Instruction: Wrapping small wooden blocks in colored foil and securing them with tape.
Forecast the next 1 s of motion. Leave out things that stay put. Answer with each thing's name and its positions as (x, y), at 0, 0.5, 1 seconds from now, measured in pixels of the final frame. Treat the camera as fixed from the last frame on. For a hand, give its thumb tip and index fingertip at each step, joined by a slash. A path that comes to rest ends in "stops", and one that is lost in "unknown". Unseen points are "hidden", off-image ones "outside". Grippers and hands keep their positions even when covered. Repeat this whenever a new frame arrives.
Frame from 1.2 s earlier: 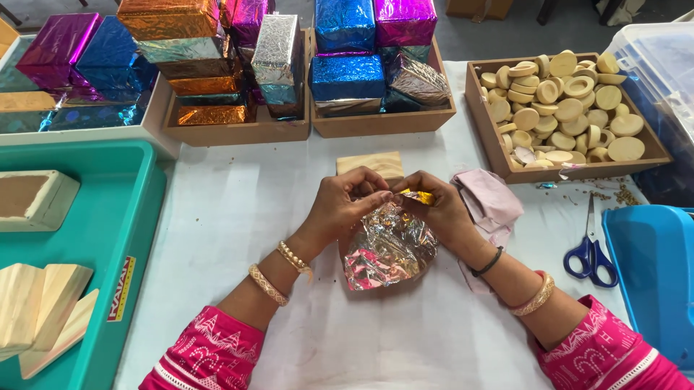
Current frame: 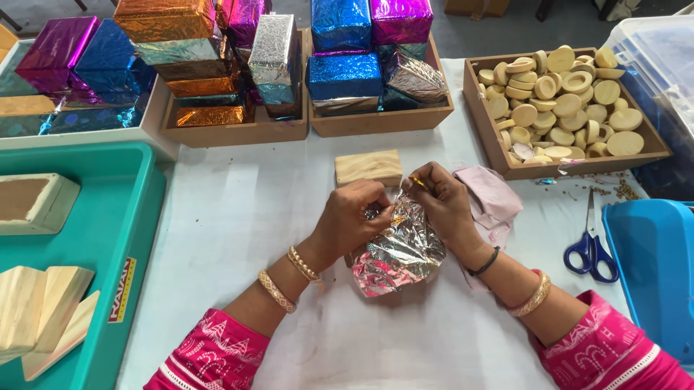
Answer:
left hand: (392, 210)/(380, 204) (382, 196)/(387, 187) (383, 196)/(381, 199)
right hand: (407, 183)/(413, 185) (403, 192)/(407, 180) (399, 207)/(403, 197)

